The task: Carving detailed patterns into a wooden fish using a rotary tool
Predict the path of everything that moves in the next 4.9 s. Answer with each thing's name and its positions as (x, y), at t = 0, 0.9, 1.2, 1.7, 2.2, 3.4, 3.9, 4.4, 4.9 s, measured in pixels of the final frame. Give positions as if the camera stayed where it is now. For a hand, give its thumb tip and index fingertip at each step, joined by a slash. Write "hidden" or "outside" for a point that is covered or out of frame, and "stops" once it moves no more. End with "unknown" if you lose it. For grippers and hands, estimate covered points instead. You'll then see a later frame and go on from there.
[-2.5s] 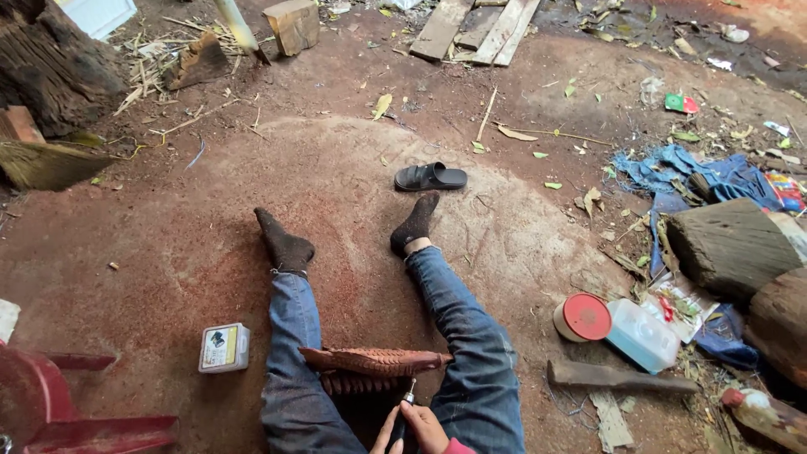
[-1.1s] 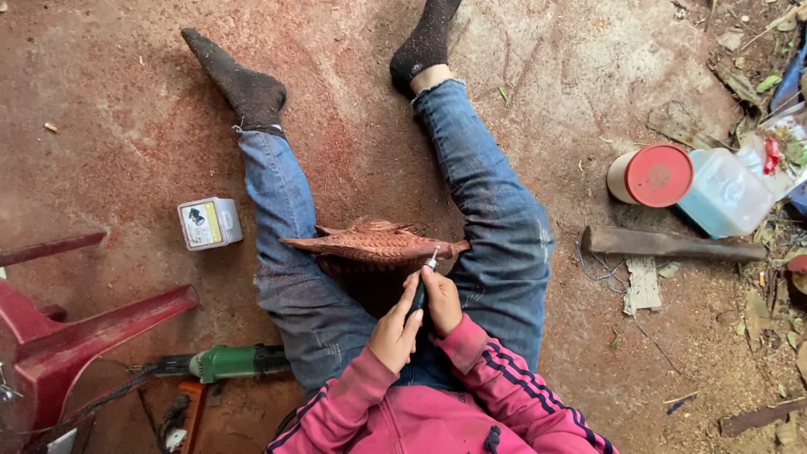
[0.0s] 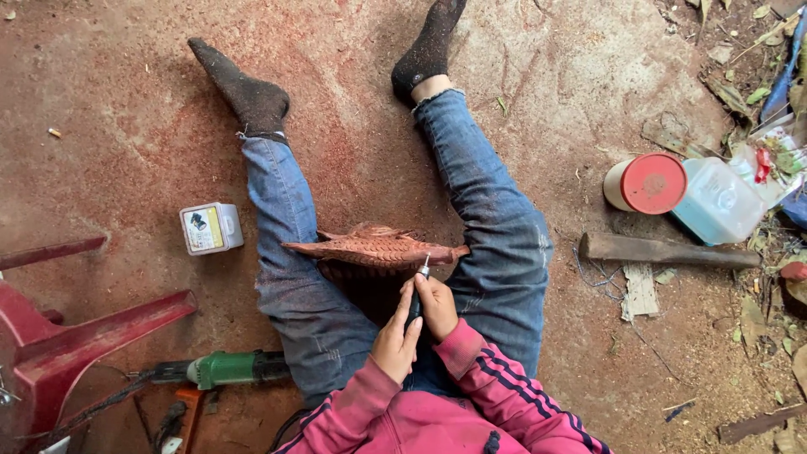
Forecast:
black rotary tool handpiece: (416, 299) (407, 303) (408, 302) (404, 301) (399, 303) (380, 294) (387, 294) stops
left hand: (418, 325)/(407, 286) (409, 326)/(397, 293) (411, 323)/(402, 292) (407, 323)/(398, 293) (404, 322)/(393, 294) (390, 308)/(375, 283) (396, 309)/(382, 283) stops
right hand: (420, 279)/(407, 292) (403, 285)/(399, 290) (405, 283)/(399, 291) (400, 283)/(397, 293) (391, 284)/(395, 298) (374, 277)/(376, 286) (382, 278)/(381, 288) (385, 276)/(384, 286) (381, 277)/(388, 286)

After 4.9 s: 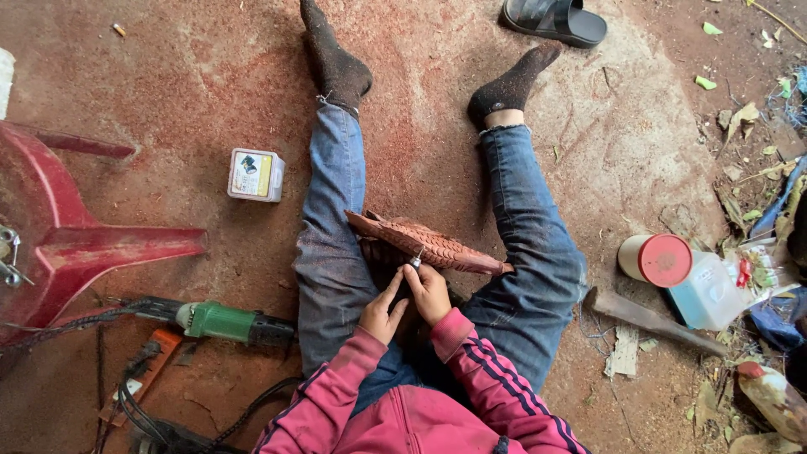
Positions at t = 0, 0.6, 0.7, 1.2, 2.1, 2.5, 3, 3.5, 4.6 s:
black rotary tool handpiece: (406, 285) (409, 286) (410, 286) (411, 286) (407, 284) (405, 283) (405, 282) (405, 282) (377, 280)
left hand: (407, 302)/(403, 273) (410, 303)/(406, 274) (410, 303)/(406, 275) (412, 303)/(408, 274) (410, 299)/(405, 270) (409, 297)/(402, 268) (410, 298)/(403, 268) (411, 297)/(403, 269) (382, 299)/(368, 272)
right hand: (405, 268)/(405, 279) (411, 267)/(405, 274) (412, 267)/(404, 273) (414, 266)/(406, 272) (407, 265)/(403, 274) (405, 264)/(401, 273) (406, 263)/(402, 273) (406, 263)/(403, 274) (450, 267)/(457, 220)

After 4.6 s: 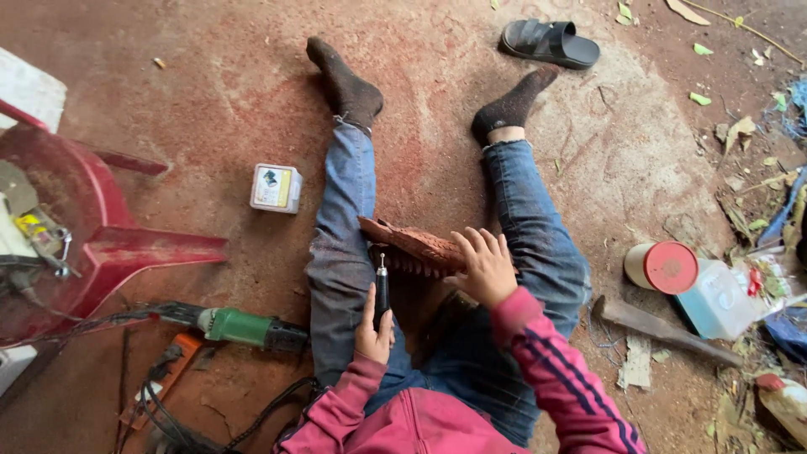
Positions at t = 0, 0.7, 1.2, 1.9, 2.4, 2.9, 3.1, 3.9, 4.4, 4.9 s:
carved wooden fish on base: (422, 248) (424, 206) (434, 205) (446, 263) (442, 235) (464, 241) (454, 240) (430, 233) (398, 272) (404, 258)
black rotary tool handpiece: (381, 296) (363, 302) (370, 304) (345, 325) (358, 317) (363, 308) (362, 309) (361, 312) (363, 314) (372, 315)
left hand: (386, 315)/(372, 289) (372, 320)/(351, 294) (378, 321)/(360, 296) (353, 333)/(327, 313) (364, 330)/(342, 307) (370, 325)/(350, 302) (370, 325)/(350, 302) (368, 327)/(348, 304) (368, 329)/(350, 306) (374, 337)/(360, 311)
right hand: (450, 281)/(454, 235) (457, 233)/(462, 213) (461, 236)/(470, 217) (471, 222)/(452, 215) (427, 263)/(460, 214) (470, 268)/(492, 215) (474, 265)/(478, 211) (464, 269)/(449, 226) (430, 318)/(423, 269) (405, 318)/(426, 275)

